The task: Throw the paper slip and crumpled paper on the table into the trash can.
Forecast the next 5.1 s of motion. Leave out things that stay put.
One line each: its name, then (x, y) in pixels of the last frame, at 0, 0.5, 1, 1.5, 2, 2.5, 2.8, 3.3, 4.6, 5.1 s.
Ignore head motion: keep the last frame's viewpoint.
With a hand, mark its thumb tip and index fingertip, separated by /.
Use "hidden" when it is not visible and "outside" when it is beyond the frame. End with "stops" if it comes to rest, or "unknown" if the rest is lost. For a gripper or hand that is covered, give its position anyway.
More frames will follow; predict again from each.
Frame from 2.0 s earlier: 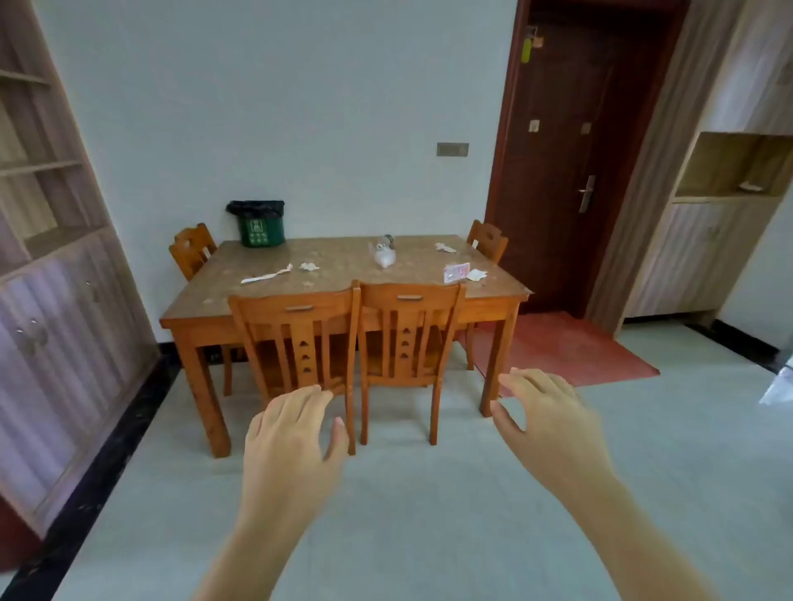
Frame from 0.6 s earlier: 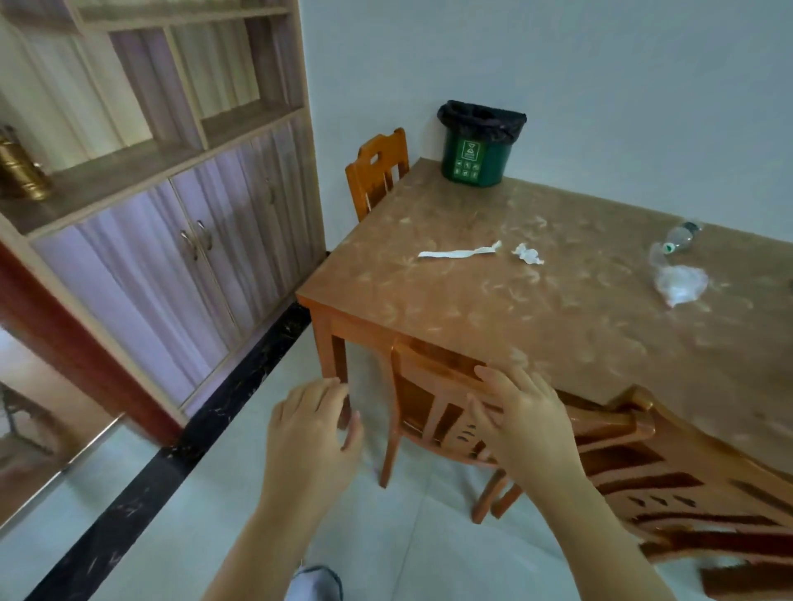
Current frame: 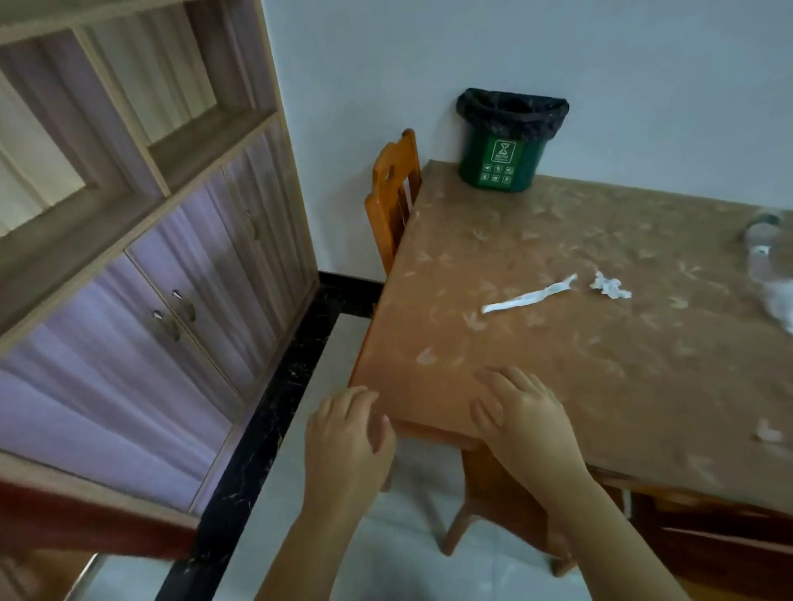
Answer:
long white paper slip: (530, 297) (530, 297) (530, 297) (531, 292) (539, 241) (540, 232) (526, 235) (466, 240) (332, 146) (395, 116)
small crumpled paper ball: (610, 286) (610, 286) (610, 286) (610, 286) (610, 286) (596, 285) (579, 293) (505, 275) (386, 167) (431, 138)
left hand: (384, 417)/(376, 401) (461, 310)/(460, 309) (496, 312)/(495, 304) (490, 302)/(495, 302) (514, 244)/(518, 241) (514, 238)/(517, 233) (496, 245)/(499, 239) (433, 258)/(435, 248) (304, 143)/(306, 147) (373, 108)/(374, 113)
right hand: (482, 408)/(481, 390) (539, 322)/(545, 309) (564, 311)/(569, 309) (559, 313)/(567, 311) (598, 291)/(603, 282) (597, 286)/(600, 285) (583, 294)/(582, 294) (507, 280)/(508, 279) (384, 170)/(384, 167) (430, 140)/(431, 136)

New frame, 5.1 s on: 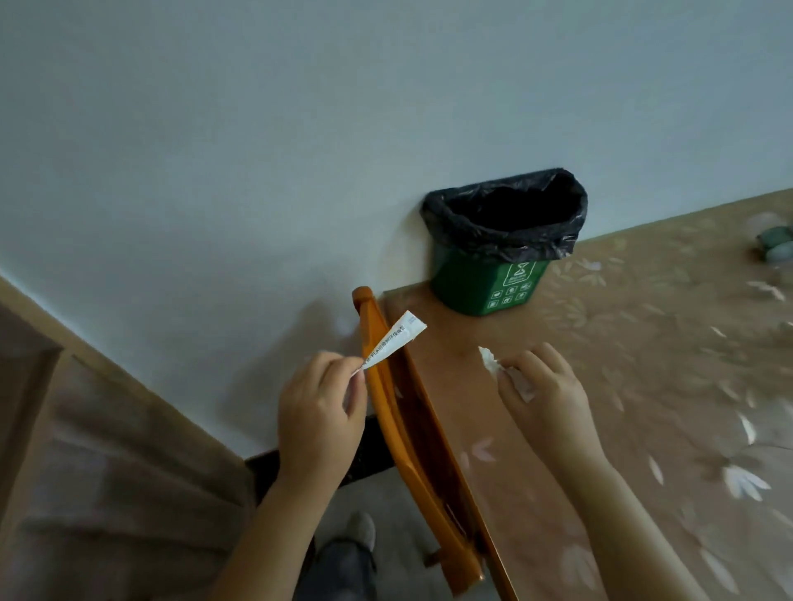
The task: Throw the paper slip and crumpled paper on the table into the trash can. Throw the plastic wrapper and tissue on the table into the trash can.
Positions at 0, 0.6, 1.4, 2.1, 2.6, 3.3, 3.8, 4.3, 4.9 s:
long white paper slip: (393, 340) (418, 173) (537, 173) hidden hidden hidden hidden hidden hidden
small crumpled paper ball: (494, 363) (509, 191) hidden hidden hidden hidden hidden hidden hidden
left hand: (362, 368)/(355, 364) (379, 188)/(380, 191) (495, 184)/(497, 183) (496, 219)/(494, 215) (478, 377)/(489, 366) outside unknown
right hand: (502, 374)/(504, 370) (519, 191)/(518, 189) (568, 245)/(576, 234) (565, 278)/(572, 272) (540, 457)/(565, 448) outside unknown

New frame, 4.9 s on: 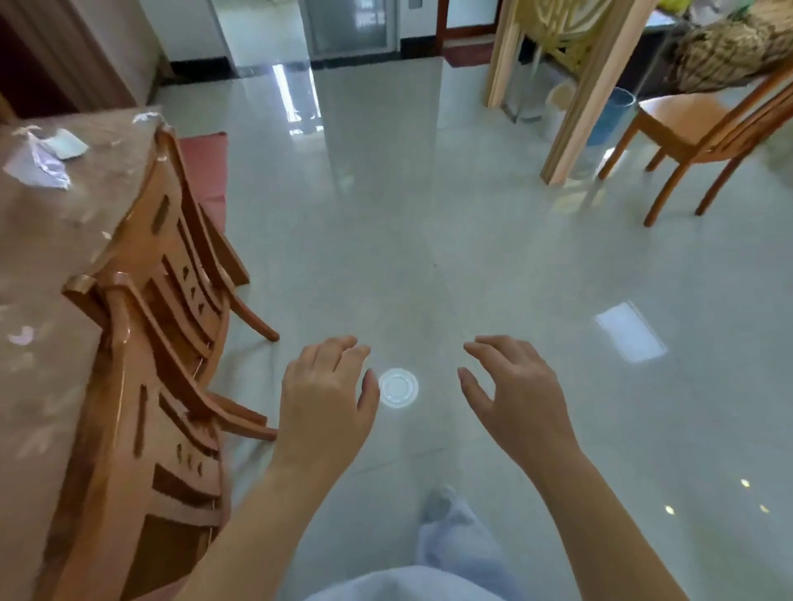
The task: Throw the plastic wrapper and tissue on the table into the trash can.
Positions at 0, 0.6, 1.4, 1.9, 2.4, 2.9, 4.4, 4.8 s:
clear plastic wrapper with pink label: (37, 164) (37, 164) (37, 164) (37, 164) (37, 164) (40, 172) (4, 79) (95, 35)
flat folded white tissue: (66, 144) (66, 144) (66, 144) (66, 144) (66, 144) (60, 149) (41, 84) (94, 65)
left hand: (367, 368)/(362, 354) (242, 186)/(239, 194) (141, 66)/(139, 78) (96, 66)/(93, 82) (22, 115)/(21, 129) (55, 174)/(34, 169) (50, 78)/(48, 71) (153, 40)/(149, 32)
right hand: (465, 371)/(470, 352) (319, 180)/(320, 173) (203, 75)/(201, 71) (147, 56)/(143, 59) (60, 96)/(51, 99) (64, 144)/(54, 148) (35, 83)/(32, 82) (87, 69)/(80, 66)

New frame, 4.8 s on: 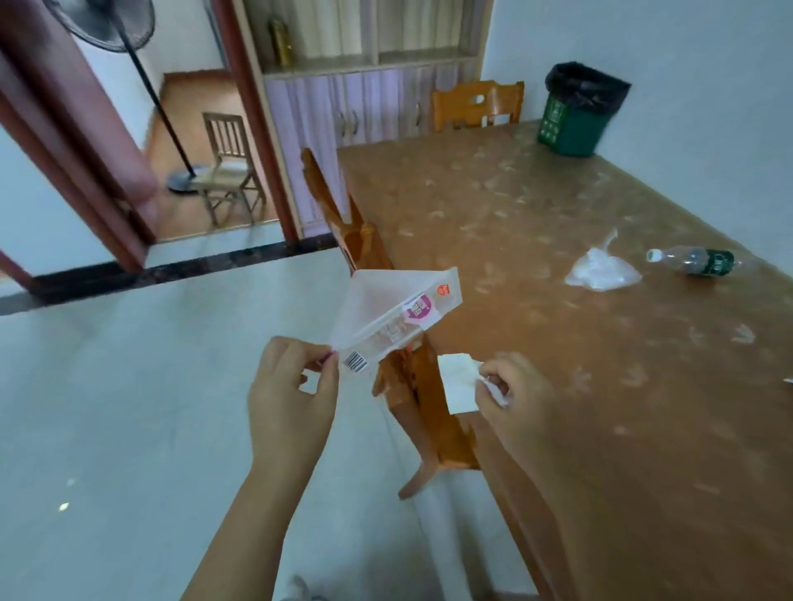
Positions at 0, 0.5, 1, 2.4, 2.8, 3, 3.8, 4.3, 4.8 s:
clear plastic wrapper with pink label: (392, 316) (90, 376) (99, 308) (241, 94) (299, 64) (325, 61) (441, 57) (505, 46) (557, 37)
flat folded white tissue: (461, 382) (157, 398) (160, 318) (257, 110) (311, 85) (331, 78) (431, 71) (504, 61) (570, 61)
left hand: (329, 360)/(328, 358) (11, 437)/(3, 437) (33, 339)/(37, 344) (215, 95)/(212, 92) (276, 58)/(274, 59) (303, 51)/(302, 57) (423, 39)/(422, 44) (487, 25)/(486, 31) (541, 15)/(540, 20)
right hand: (478, 386)/(481, 377) (175, 389)/(172, 385) (173, 315)/(170, 310) (263, 108)/(262, 105) (316, 84)/(316, 82) (335, 78)/(334, 75) (431, 71)/(431, 68) (504, 61)/(504, 58) (574, 54)/(576, 57)

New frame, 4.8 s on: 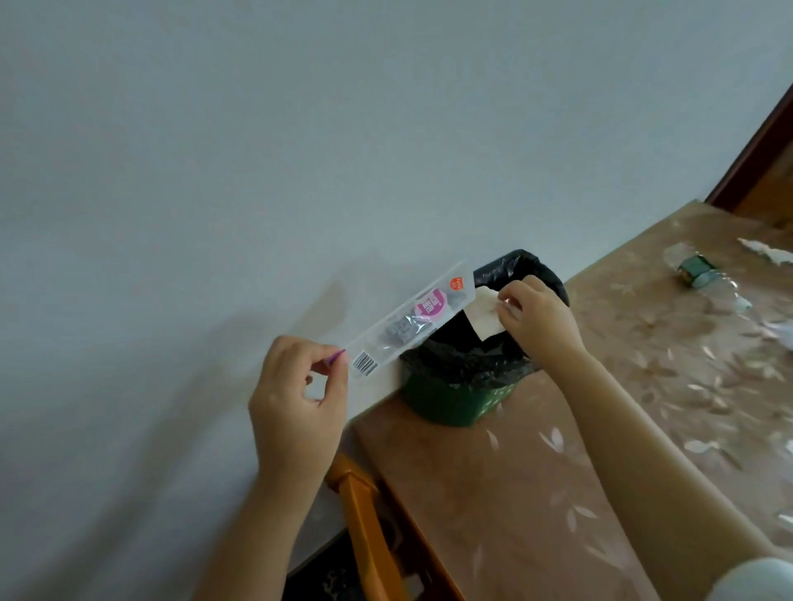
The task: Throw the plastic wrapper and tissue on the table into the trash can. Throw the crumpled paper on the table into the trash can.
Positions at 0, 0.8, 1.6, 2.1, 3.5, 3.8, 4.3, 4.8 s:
clear plastic wrapper with pink label: (406, 322) (509, 327) hidden hidden hidden hidden hidden hidden
left hand: (339, 349)/(331, 356) (476, 331)/(467, 335) outside/(619, 573) outside unknown
right hand: (504, 300)/(501, 298) (578, 426)/(587, 400) outside unknown

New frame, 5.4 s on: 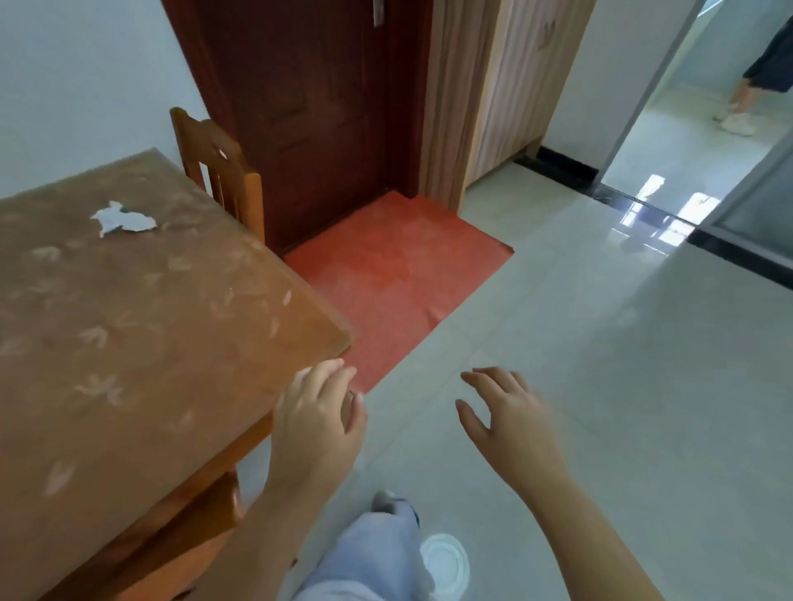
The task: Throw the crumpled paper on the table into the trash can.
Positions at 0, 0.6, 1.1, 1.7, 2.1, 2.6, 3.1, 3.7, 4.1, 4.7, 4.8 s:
larger crumpled white paper: (130, 222) (130, 222) (130, 222) (130, 222) (130, 222) (130, 222) (132, 216) (144, 195) (176, 179) (403, 197) (437, 204)
small crumpled white paper scrap: (110, 211) (110, 211) (110, 211) (110, 211) (110, 211) (110, 211) (110, 216) (128, 224) (140, 207) (326, 222) (362, 225)
left hand: (357, 393)/(351, 377) (333, 190)/(326, 193) (312, 131)/(301, 140) (178, 130)/(170, 143) (144, 177)/(139, 192) (156, 225)/(143, 230) (150, 223)/(146, 223) (169, 204)/(161, 197) (206, 190)/(196, 178) (423, 202)/(417, 197) (453, 207)/(449, 203)
right hand: (461, 405)/(465, 384) (397, 209)/(393, 195) (359, 131)/(352, 123) (207, 108)/(196, 104) (148, 147)/(135, 146) (117, 187)/(105, 189) (113, 199)/(102, 203) (130, 210)/(127, 213) (143, 192)/(141, 191) (332, 206)/(331, 200) (369, 205)/(367, 208)

